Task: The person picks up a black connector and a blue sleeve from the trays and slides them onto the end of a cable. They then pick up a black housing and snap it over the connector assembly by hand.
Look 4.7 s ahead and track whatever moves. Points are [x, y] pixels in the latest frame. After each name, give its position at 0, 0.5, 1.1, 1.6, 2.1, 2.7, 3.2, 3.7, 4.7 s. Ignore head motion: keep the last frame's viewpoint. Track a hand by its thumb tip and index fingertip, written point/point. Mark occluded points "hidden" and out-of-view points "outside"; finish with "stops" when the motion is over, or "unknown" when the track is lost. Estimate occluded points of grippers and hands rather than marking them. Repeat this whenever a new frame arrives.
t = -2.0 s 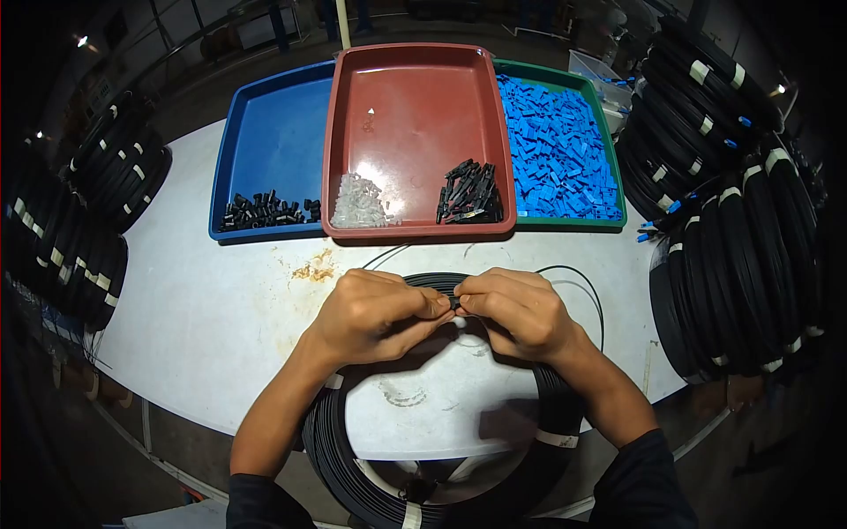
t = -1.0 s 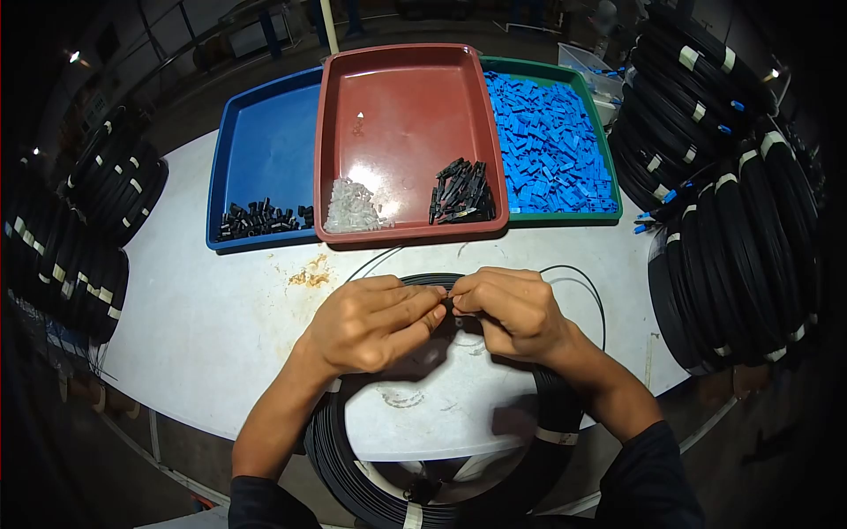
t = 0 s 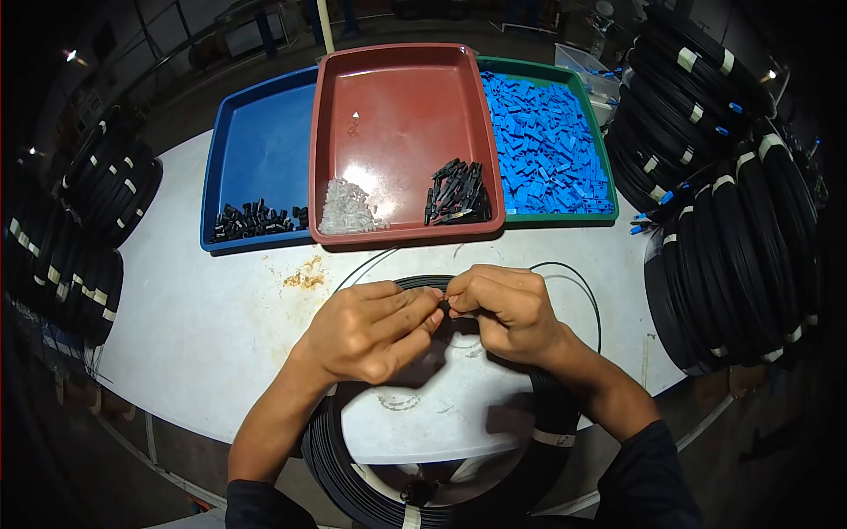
coil of black cable with tape bands: [439, 405] [436, 406] [437, 406] [438, 407] [440, 407] [438, 407] [439, 406] [436, 413] [427, 423]
blue-sleeved cable connector: hidden hidden hidden [418, 297] [430, 307] [424, 304] [426, 305] [426, 289] [453, 242]
small black connector cap: [446, 303] [443, 304] [445, 299] [452, 292] [457, 298] [453, 298] [455, 298] [455, 286] hidden
left hand: [425, 324]/[426, 315] [434, 318]/[423, 316] [423, 321]/[425, 314] [429, 301]/[424, 275] [435, 311]/[437, 293] [431, 310]/[427, 293] [429, 309]/[425, 295] [424, 307]/[421, 280] [324, 510]/[392, 467]
right hand: [477, 305]/[467, 305] [467, 308]/[465, 304] [477, 300]/[462, 296] [452, 298]/[465, 281] [464, 298]/[464, 287] [457, 299]/[460, 291] [459, 295]/[462, 288] [459, 292]/[461, 278] [455, 319]/[458, 240]

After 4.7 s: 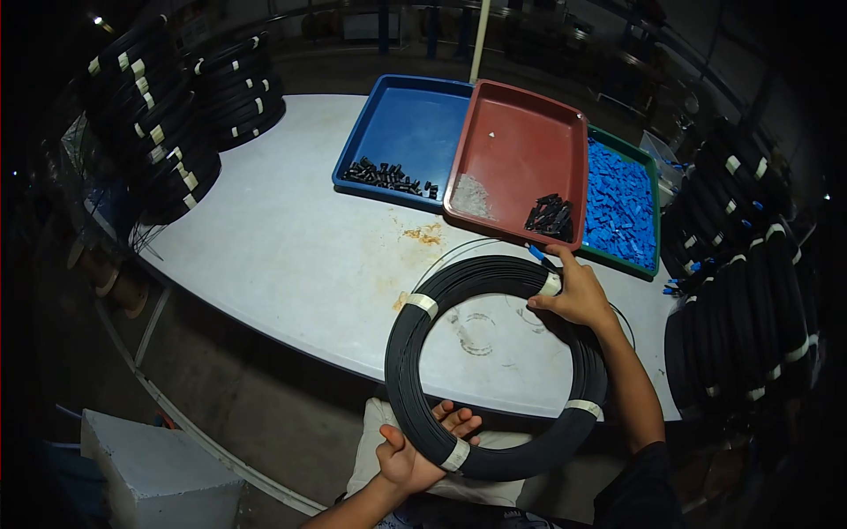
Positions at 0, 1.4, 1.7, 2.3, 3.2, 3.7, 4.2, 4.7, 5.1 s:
coil of black cable with tape bands: [496, 368] [494, 367] [486, 372] [483, 371] [485, 369] [488, 359] [501, 338] [499, 326] [491, 334]
blue-sleeved cable connector: [537, 253] hidden [618, 337] [604, 378] [603, 380] hidden hidden hidden hidden
left hand: [378, 424]/[450, 403] [456, 464]/[469, 460] [467, 460]/[484, 457] [463, 460]/[483, 457] [471, 468]/[491, 455] [478, 467]/[499, 442] [471, 451]/[494, 430] [462, 444]/[490, 416] [400, 208]/[409, 193]
right hand: [533, 300]/[552, 245] [510, 280]/[536, 231] [572, 324]/[570, 280] [635, 365]/[611, 302] [521, 206]/[521, 209] [499, 236]/[502, 234] [522, 234]/[525, 237] [506, 229]/[508, 228] [511, 238]/[517, 237]

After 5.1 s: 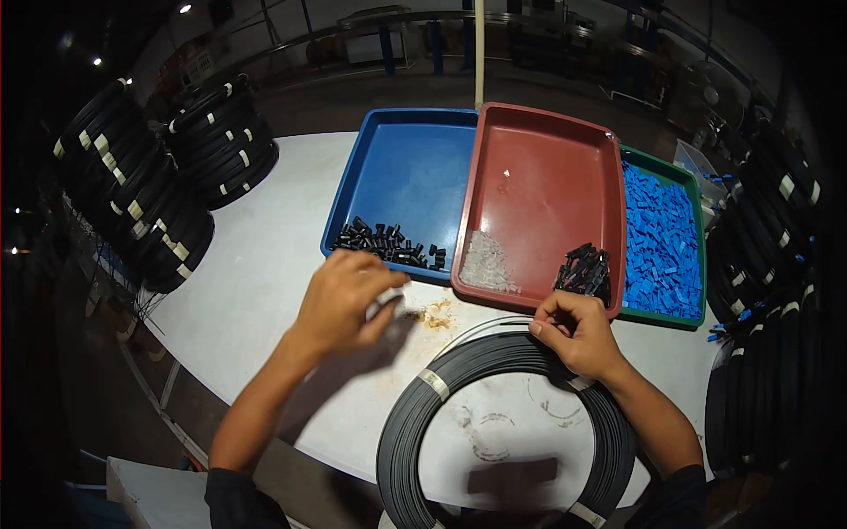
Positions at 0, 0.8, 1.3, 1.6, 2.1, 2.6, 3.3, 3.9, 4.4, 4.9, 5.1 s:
coil of black cable with tape bands: [506, 447] [497, 437] [496, 435] [495, 433] [494, 433] [493, 432] [498, 437] [521, 449] [513, 441] [500, 439] [499, 438]
small black connector cap: hidden hidden hidden hidden hidden hidden [359, 211] [539, 286] [537, 306] hidden hidden
left hand: [392, 302]/[401, 283] [356, 217]/[370, 209] [342, 211]/[359, 211] [332, 215]/[345, 211] [358, 231]/[371, 223] [352, 232]/[360, 227] [361, 218]/[361, 205] [536, 298]/[539, 261] [536, 316]/[540, 302] [344, 237]/[353, 222] [320, 221]/[330, 214]
right hand: [534, 328]/[541, 324] [530, 328]/[540, 327] [530, 329]/[540, 328] [531, 328]/[539, 327] [530, 328]/[538, 326] [530, 326]/[538, 326] [530, 327]/[537, 326] [585, 320]/[587, 324] [582, 330]/[587, 332] stops

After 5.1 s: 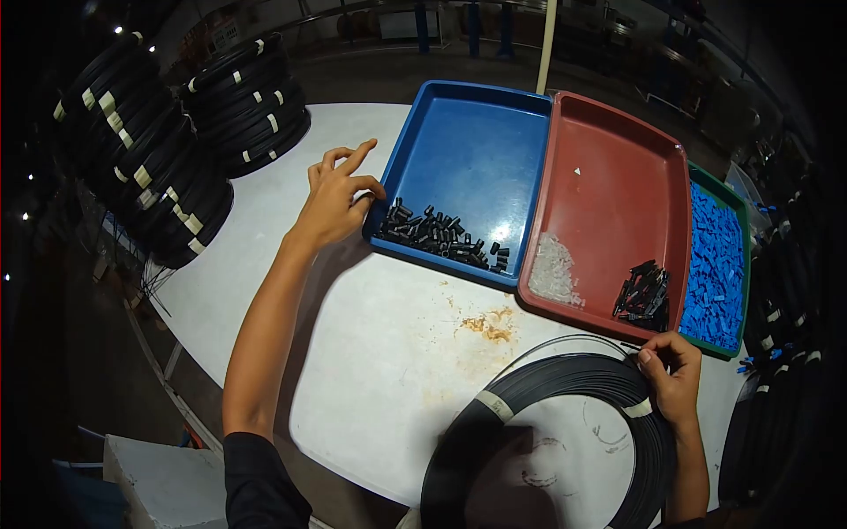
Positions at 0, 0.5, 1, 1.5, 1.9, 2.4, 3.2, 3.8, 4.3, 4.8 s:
coil of black cable with tape bands: [548, 463] [548, 460] [548, 459] [549, 459] [549, 459] [549, 459] [549, 459] [563, 473] [578, 489] [593, 484]
small black connector cap: hidden hidden hidden hidden hidden hidden [448, 225] [524, 250] [626, 315] [646, 351]
left hand: [364, 201]/[376, 194] [377, 216]/[402, 199] [404, 216]/[422, 202] [422, 219]/[431, 207] [433, 237]/[440, 227] [431, 238]/[453, 228] [443, 230]/[446, 221] [522, 250]/[521, 236] [620, 324]/[621, 301] [640, 360]/[645, 339]

